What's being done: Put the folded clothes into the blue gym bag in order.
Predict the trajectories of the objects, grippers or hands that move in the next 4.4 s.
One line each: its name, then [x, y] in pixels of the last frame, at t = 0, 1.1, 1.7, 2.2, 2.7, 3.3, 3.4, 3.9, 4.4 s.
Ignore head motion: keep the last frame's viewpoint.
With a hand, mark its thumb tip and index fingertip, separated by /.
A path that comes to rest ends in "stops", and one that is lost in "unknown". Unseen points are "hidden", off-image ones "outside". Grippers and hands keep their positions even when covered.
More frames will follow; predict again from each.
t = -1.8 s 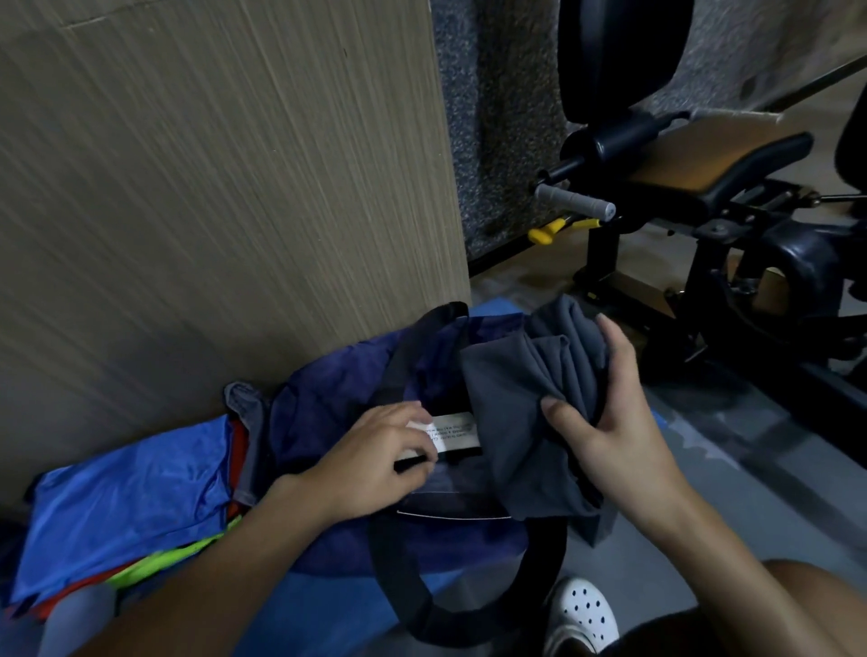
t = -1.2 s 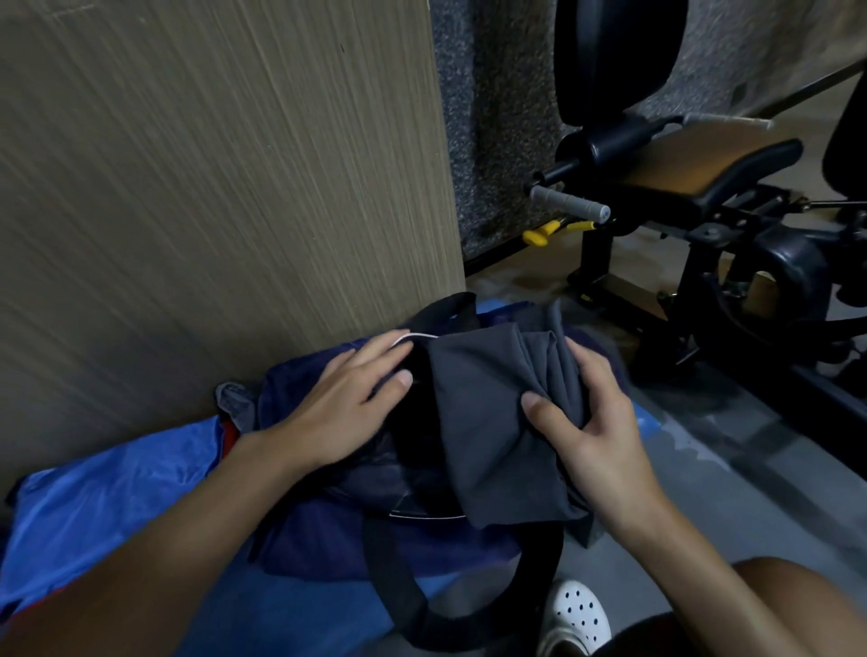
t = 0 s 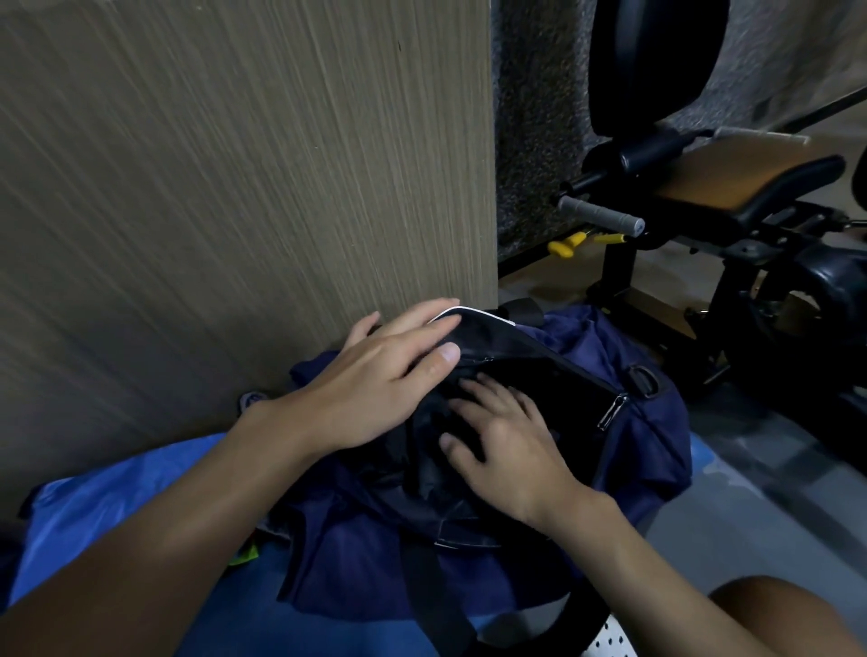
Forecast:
navy blue gym bag: [481, 467] [478, 466] [487, 452] [498, 424] stops
shiny blue folded garment: [102, 508] [102, 508] [102, 508] [102, 508] [102, 508] outside outside outside outside
left hand: [451, 346]/[461, 312] [449, 400]/[459, 307] [444, 376]/[460, 311] [297, 422]/[317, 380] [103, 542]/[119, 509] [134, 537]/[103, 489] [132, 535]/[95, 490] [124, 536]/[81, 494] [76, 530]/[43, 508]
right hand: [440, 433]/[444, 395] [430, 438]/[446, 394] [435, 447]/[446, 419] [318, 555]/[322, 565] [174, 519]/[178, 493] [197, 456]/[219, 445] [194, 458]/[208, 452] [159, 459]/[163, 436] [20, 472]/[28, 498]

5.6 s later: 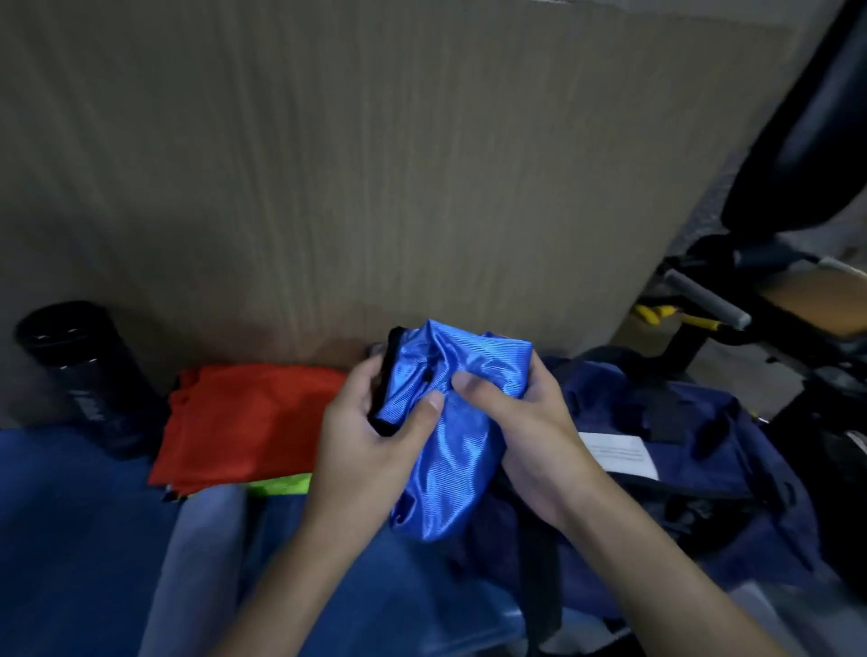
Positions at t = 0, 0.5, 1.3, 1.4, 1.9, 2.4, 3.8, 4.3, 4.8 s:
navy blue gym bag: [637, 481] [637, 481] [646, 467] [654, 461] [649, 463] [640, 470] [624, 465] [625, 470] [620, 477]
shiny blue folded garment: [450, 420] [646, 494] [681, 537] [677, 542] [657, 456] [653, 456] [661, 462] [657, 452] [653, 449]
left hand: [435, 398]/[418, 359] [605, 457]/[591, 433] [640, 489]/[633, 474] [640, 496]/[638, 485] [620, 419]/[621, 424] [647, 439]/[619, 416] [672, 481]/[669, 440] [678, 473]/[656, 422] [672, 461]/[643, 417]
right hand: [453, 379]/[465, 353] [714, 502]/[685, 508] [750, 470]/[722, 400] [755, 462]/[730, 385] [739, 469]/[738, 365] [733, 498]/[748, 382] [745, 522]/[784, 389] [740, 497]/[787, 386] [730, 494]/[782, 388]

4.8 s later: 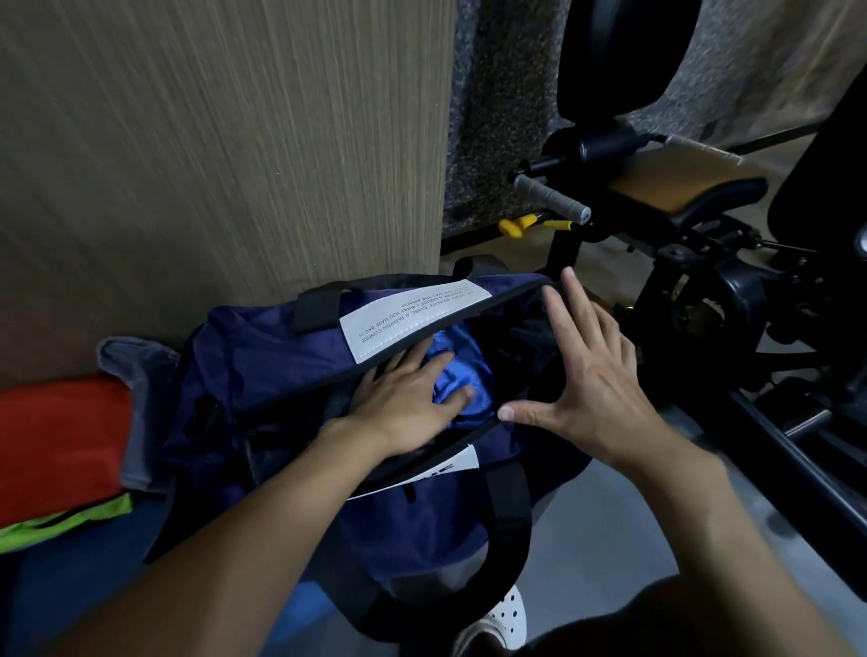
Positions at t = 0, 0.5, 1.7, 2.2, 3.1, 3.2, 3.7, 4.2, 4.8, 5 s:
navy blue gym bag: [379, 427] [369, 450] [105, 437] stops
shiny blue folded garment: [458, 377] [464, 409] stops
red-orange folded garment: [58, 451] [58, 451] [155, 430] [154, 430] [75, 445] [75, 452] [89, 431] [104, 374] [249, 458] [274, 460]
left hand: [471, 386]/[453, 344] [392, 405]/[400, 441] outside outside outside outside outside outside outside/[19, 442] [91, 525]/[104, 396]
right hand: [493, 414]/[544, 283] [446, 408]/[464, 356] [94, 386]/[148, 349] [83, 382]/[111, 362] outside outside outside outside [82, 544]/[94, 369] [172, 483]/[173, 436]

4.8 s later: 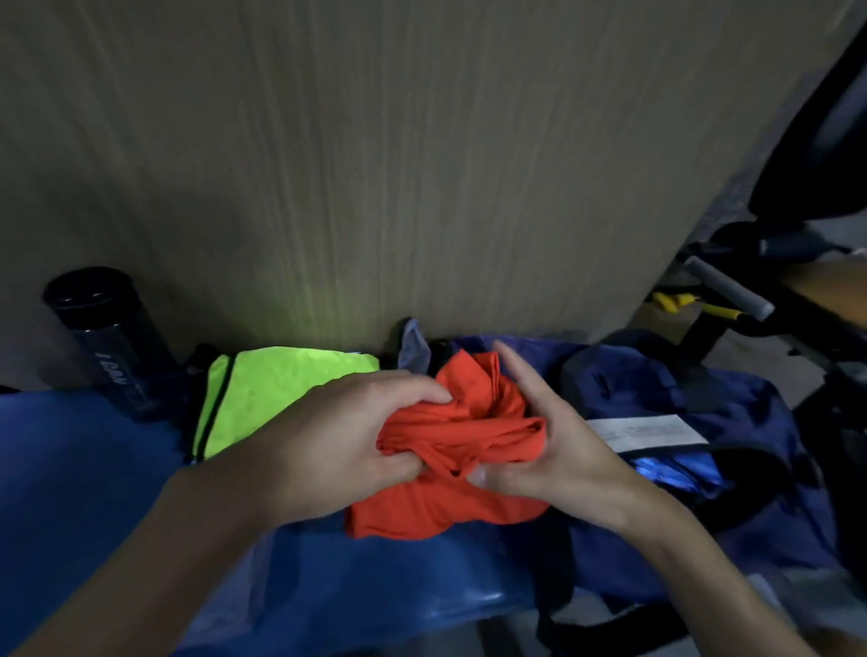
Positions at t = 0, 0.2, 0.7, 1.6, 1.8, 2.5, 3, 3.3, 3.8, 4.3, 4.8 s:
navy blue gym bag: [650, 461] [650, 461] [650, 461] [650, 461] [650, 461] [627, 461] [641, 455] [636, 460] [619, 459] [612, 464] [602, 461]
red-orange folded garment: [454, 447] [504, 458] [622, 498] [705, 518] [690, 516] [683, 507] [654, 505] [585, 405] [526, 397] [520, 403] [522, 380]
left hand: [432, 463]/[462, 392] [505, 466]/[513, 377] [653, 496]/[681, 463] [607, 470]/[590, 450] [592, 491]/[574, 476] [596, 496]/[574, 443] [638, 336]/[608, 303] [646, 315]/[619, 292] [630, 312]/[612, 289] [626, 320]/[607, 298] [596, 379]/[612, 298]
right hand: [468, 477]/[479, 352] [545, 454]/[545, 419] [656, 558]/[663, 408] [745, 477]/[773, 445] [732, 478]/[752, 445] [731, 471]/[741, 445] [702, 461]/[696, 443] [626, 376]/[626, 368] [555, 373]/[559, 361] [534, 359]/[538, 334] [530, 388]/[531, 361]

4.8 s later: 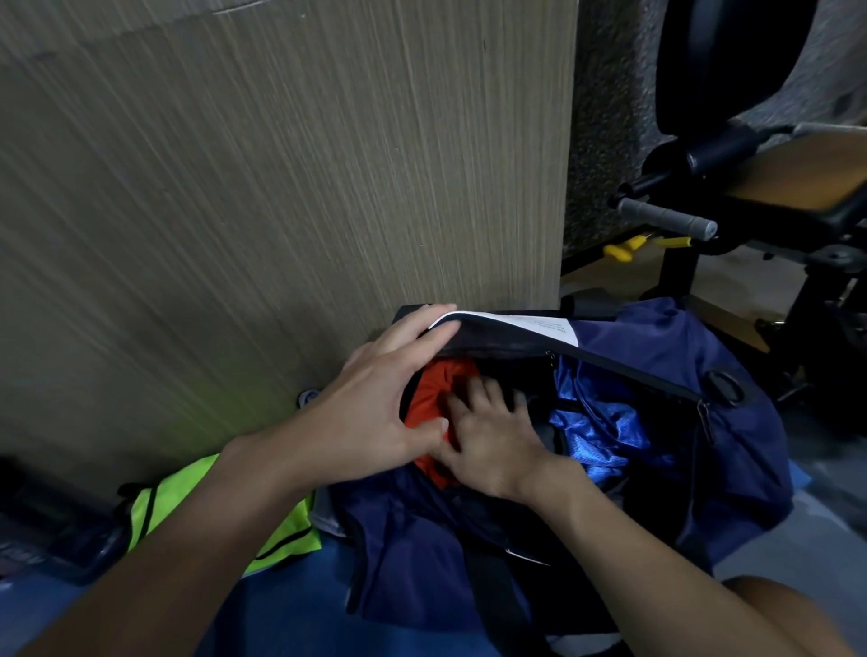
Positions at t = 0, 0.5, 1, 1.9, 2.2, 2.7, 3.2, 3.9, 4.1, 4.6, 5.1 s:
navy blue gym bag: [555, 467] [559, 470] [563, 468] [560, 457] [570, 423] stops
red-orange folded garment: [440, 413] [434, 417] [428, 422] [438, 419] [432, 436] [422, 464] stops
neon green garment with black trim: [210, 512] [210, 512] [210, 512] [210, 512] [210, 512] [210, 512] [242, 511] [236, 509] [233, 507] [202, 510] [136, 542]
left hand: [450, 417]/[458, 316] [446, 452]/[460, 321] [434, 462]/[455, 334] [429, 427]/[445, 348] [315, 472]/[344, 444] [177, 530]/[174, 498] [215, 518]/[205, 479] [213, 520]/[203, 483] [207, 521]/[196, 486] [210, 519]/[192, 486] [108, 491]/[145, 485]
right hand: [424, 432]/[446, 389] [414, 461]/[428, 378] [406, 453]/[439, 376] [435, 443]/[457, 452] [344, 488]/[385, 519] [241, 496]/[260, 470] [290, 458]/[303, 443] [275, 471]/[294, 459] [280, 452]/[286, 447] [221, 462]/[212, 443] [124, 468]/[130, 482]

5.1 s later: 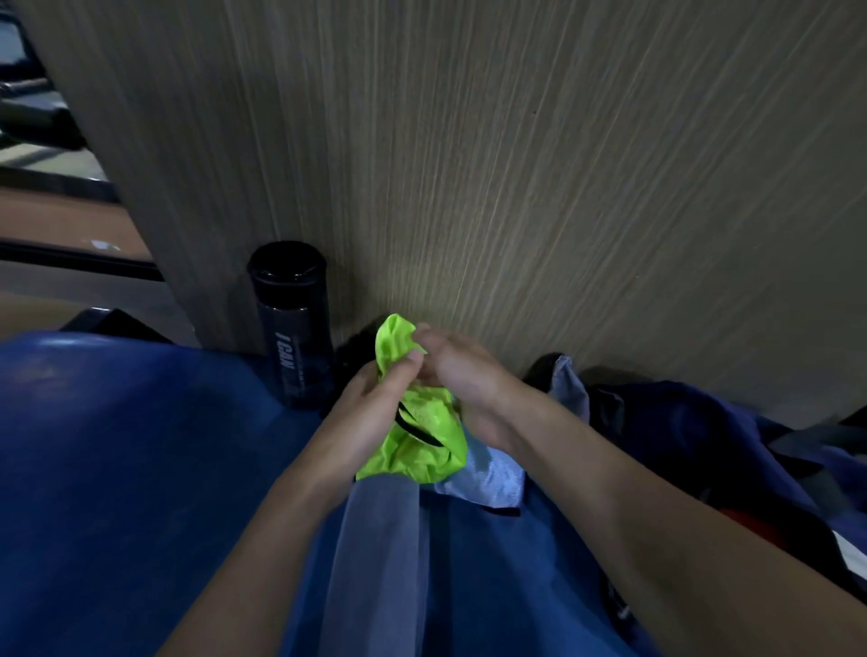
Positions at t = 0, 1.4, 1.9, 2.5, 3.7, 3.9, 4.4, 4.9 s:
navy blue gym bag: [738, 515] [738, 515] [738, 515] [738, 515] [738, 515] [692, 541] [678, 538] [689, 552]
neon green garment with black trim: [413, 413] [552, 388] outside outside outside outside outside outside
left hand: [427, 353]/[430, 361] [572, 424]/[499, 327] [818, 554]/outside outside outside outside outside outside
right hand: [414, 331]/[400, 345] [549, 335]/[544, 325] outside outside outside outside outside outside

